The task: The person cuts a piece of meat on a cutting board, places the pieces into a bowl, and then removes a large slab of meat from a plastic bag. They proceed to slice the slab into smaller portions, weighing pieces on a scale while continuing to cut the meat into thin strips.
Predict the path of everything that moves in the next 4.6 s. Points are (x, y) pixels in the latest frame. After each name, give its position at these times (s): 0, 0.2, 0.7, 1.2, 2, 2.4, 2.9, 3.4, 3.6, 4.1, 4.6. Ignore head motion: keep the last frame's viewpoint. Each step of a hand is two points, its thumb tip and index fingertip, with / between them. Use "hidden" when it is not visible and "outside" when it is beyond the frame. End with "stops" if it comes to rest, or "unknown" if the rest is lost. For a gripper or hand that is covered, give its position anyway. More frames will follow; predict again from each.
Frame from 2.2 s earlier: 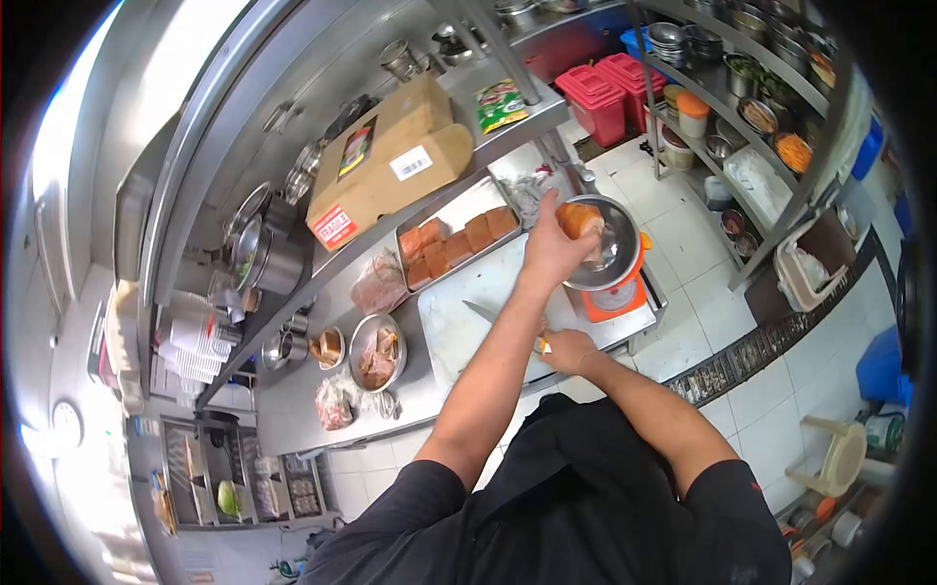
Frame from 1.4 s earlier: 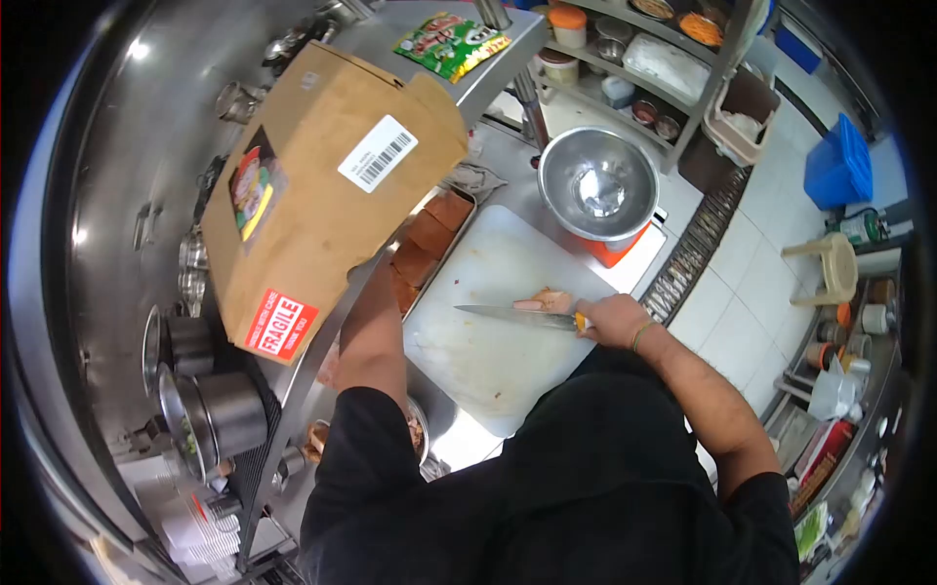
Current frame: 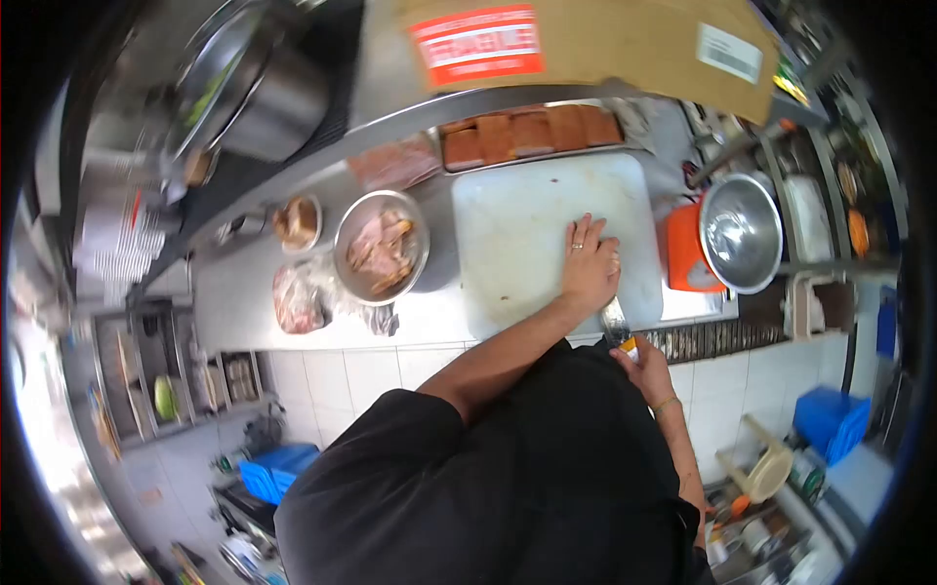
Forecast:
kitchen knife with yellow handle: (613, 317) (580, 296) (585, 259) (653, 295) (631, 273) (604, 265) (604, 264) (618, 261) (616, 262) (609, 262) (602, 253)
plastic-wrapped meat slab: (299, 300) (299, 300) (299, 300) (299, 300) (299, 300) (299, 300) (302, 299) (307, 294) (302, 290) (317, 312) (301, 334)
meat trimmings: (526, 252) (485, 247) (382, 236) hidden hidden hidden hidden hidden hidden hidden hidden
crumpled clear plastic bag: (325, 287) (325, 287) (325, 287) (325, 287) (325, 287) (325, 287) (325, 287) (330, 274) (326, 266) (321, 265) (329, 283)
left hand: (614, 267)/(615, 245) (556, 233)/(556, 216) (388, 246)/(370, 236) (615, 267)/(618, 252) (445, 217)/(439, 212) (361, 269)/(354, 259) (292, 309)/(292, 319) (290, 300)/(299, 298) (287, 294)/(295, 285) (298, 320)/(307, 307) (283, 360)/(288, 341)
right hand: (609, 352)/(627, 346) (587, 332)/(609, 324) (607, 312)/(629, 305) (648, 352)/(663, 348) (640, 329)/(659, 328) (621, 317)/(639, 308) (615, 317)/(635, 315) (625, 318)/(646, 312) (624, 316)/(644, 311) stops

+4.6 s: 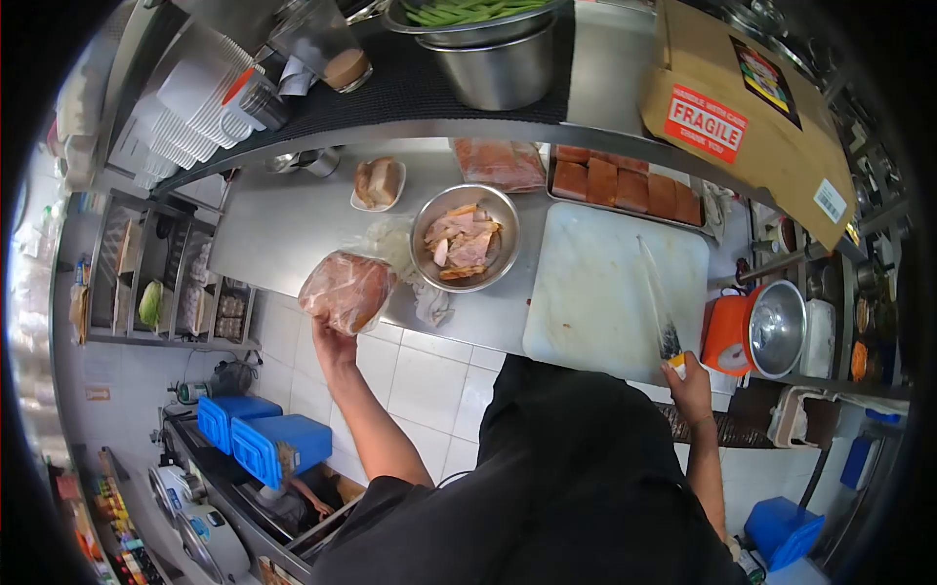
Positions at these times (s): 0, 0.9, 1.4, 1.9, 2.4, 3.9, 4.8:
kitchen knife with yellow handle: (662, 312) (687, 364) (685, 370) (661, 332) (655, 332) (644, 321) (649, 337)
plastic-wrapped meat slab: (347, 290) (614, 297) (633, 304) (639, 315) stops
left hand: (320, 309)/(328, 292) (598, 275)/(596, 270) (611, 294)/(608, 270) (625, 322)/(626, 279) (626, 343)/(626, 280) (629, 359)/(623, 286) (628, 355)/(624, 283)
right hand: (663, 367)/(679, 367) (676, 416)/(688, 418) (677, 418)/(687, 418) (667, 387)/(679, 378) (666, 389)/(678, 379) (657, 375)/(669, 364) (660, 389)/(673, 378)

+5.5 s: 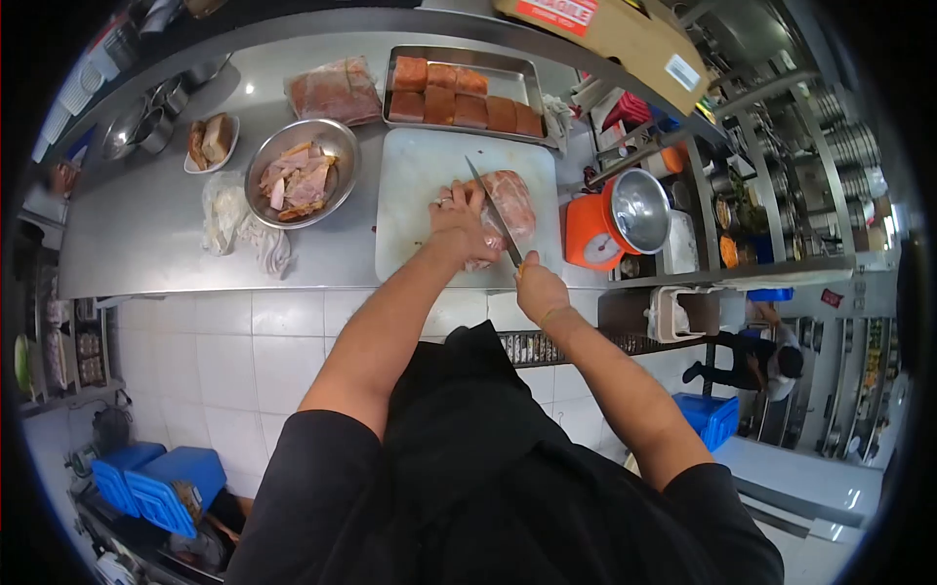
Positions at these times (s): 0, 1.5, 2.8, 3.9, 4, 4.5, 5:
kitchen knife with yellow handle: (498, 219) (493, 210) (492, 207) (507, 255) (507, 256) (537, 264) (536, 277)
plastic-wrapped meat slab: (498, 214) (498, 214) (497, 210) (495, 214) (497, 211) (523, 199) (523, 199)
thick cut of meat: hidden hidden hidden hidden hidden (453, 215) (476, 219)
left hand: (492, 261)/(474, 191) (491, 253)/(475, 187) (495, 254)/(473, 188) (493, 261)/(472, 195) (496, 251)/(471, 185) (476, 217)/(422, 185) (471, 251)/(471, 194)
right hand: (521, 280)/(532, 273) (520, 260)/(527, 255) (525, 260)/(528, 248) (520, 276)/(522, 272) (526, 277)/(527, 275) (574, 308)/(575, 297) (553, 334)/(567, 324)

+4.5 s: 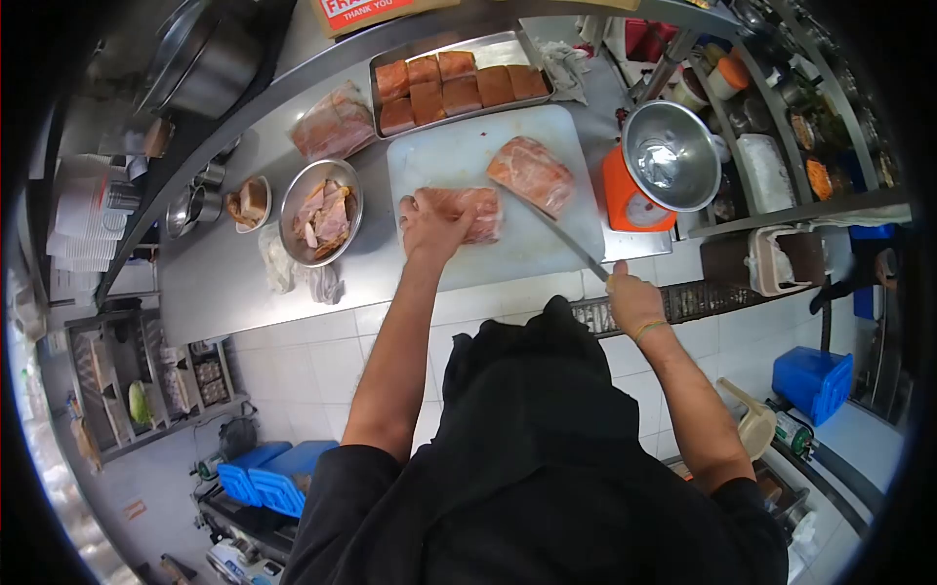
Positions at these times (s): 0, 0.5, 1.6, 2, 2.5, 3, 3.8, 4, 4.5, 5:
kitchen knife with yellow handle: (570, 243) (563, 261) (536, 285) (476, 250) (466, 241) (472, 229) (488, 249) stops
thick cut of meat: (458, 215) (481, 213) (469, 214) (461, 222) (468, 216) (468, 215) (457, 232) stops
left hand: (480, 212)/(422, 194) (485, 248)/(470, 188) (472, 252)/(474, 243) (456, 259)/(445, 224) (459, 250)/(455, 200) (456, 246)/(457, 193) (520, 184)/(516, 166) (519, 190)/(512, 177) (522, 184)/(527, 156) (525, 185)/(534, 143)
right hand: (619, 287)/(622, 273) (587, 324)/(605, 311) (534, 353)/(556, 351) (495, 317)/(512, 310) (494, 308)/(503, 299) (494, 284)/(506, 276) (499, 275)/(508, 276) (492, 263)/(501, 267) (498, 272)/(504, 278) (498, 277)/(505, 279)

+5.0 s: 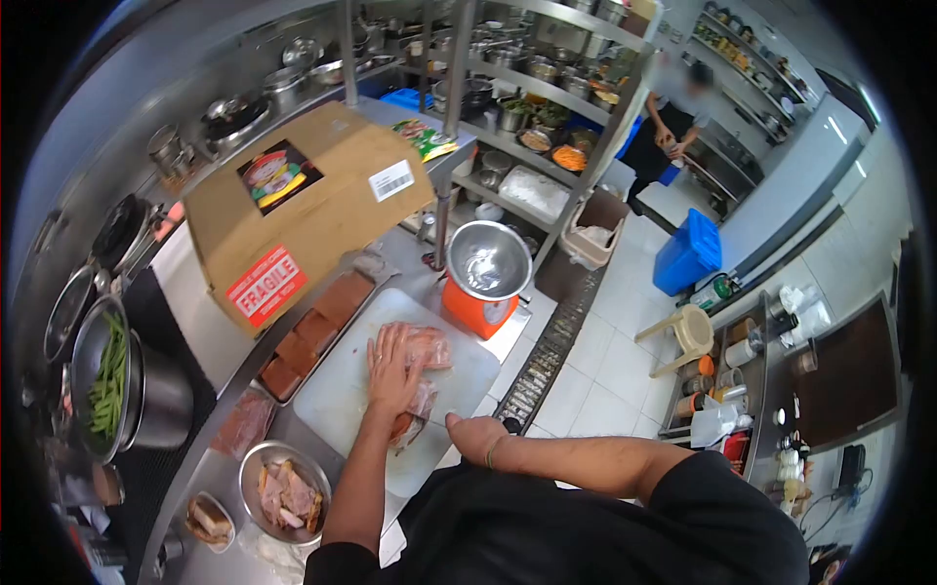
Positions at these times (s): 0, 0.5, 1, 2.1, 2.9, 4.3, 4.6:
kitchen knife with yellow handle: (427, 421) (429, 421) (432, 422) (414, 413) (405, 409) (389, 399) (392, 401)
thick cut of meat: (403, 426) (401, 422) (402, 419) (402, 426) (387, 417) (394, 440) (372, 461)
left hand: (421, 361)/(403, 329) (420, 361)/(399, 328) (420, 357)/(405, 326) (430, 361)/(413, 323) (408, 413)/(376, 394) (414, 457)/(376, 436) (399, 474)/(351, 458)
right hand: (457, 431)/(461, 430) (458, 431)/(459, 427) (457, 434)/(457, 426) (435, 418)/(440, 419) (434, 422)/(434, 422) (441, 422)/(441, 415) (443, 422)/(442, 415)

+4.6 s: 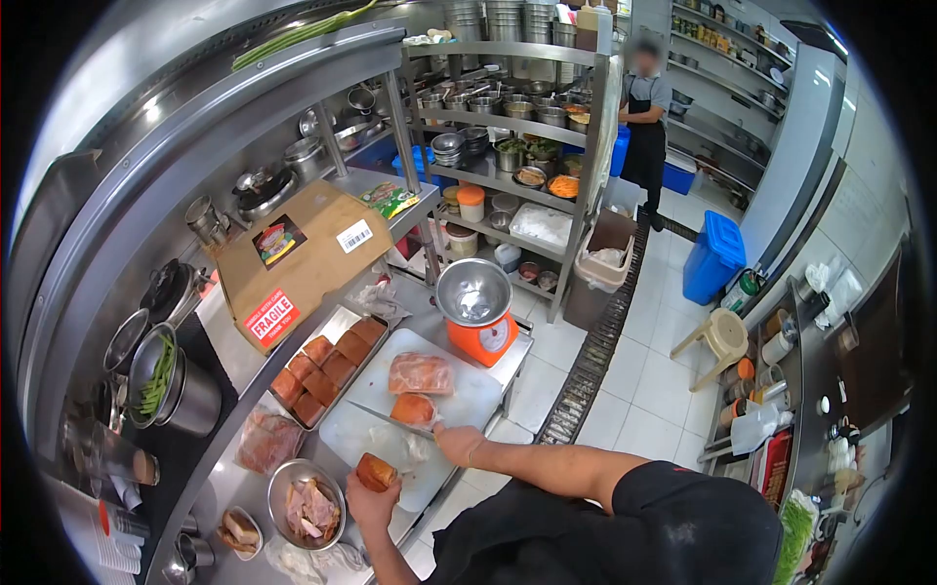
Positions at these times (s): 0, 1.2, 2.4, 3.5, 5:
kitchen knife with yellow handle: (398, 423) (422, 437) (417, 429) (418, 435) (407, 441)
thick cut of meat: (376, 472) (384, 481) (406, 454) (404, 453) (387, 455)
left hand: (400, 484)/(359, 469) (405, 490)/(374, 476) (405, 456)/(372, 452) (419, 466)/(381, 449) (403, 465)/(362, 451)
right hand: (445, 440)/(446, 435) (465, 454)/(463, 439) (462, 445)/(461, 437) (459, 459)/(465, 442) (568, 494)/(573, 483)

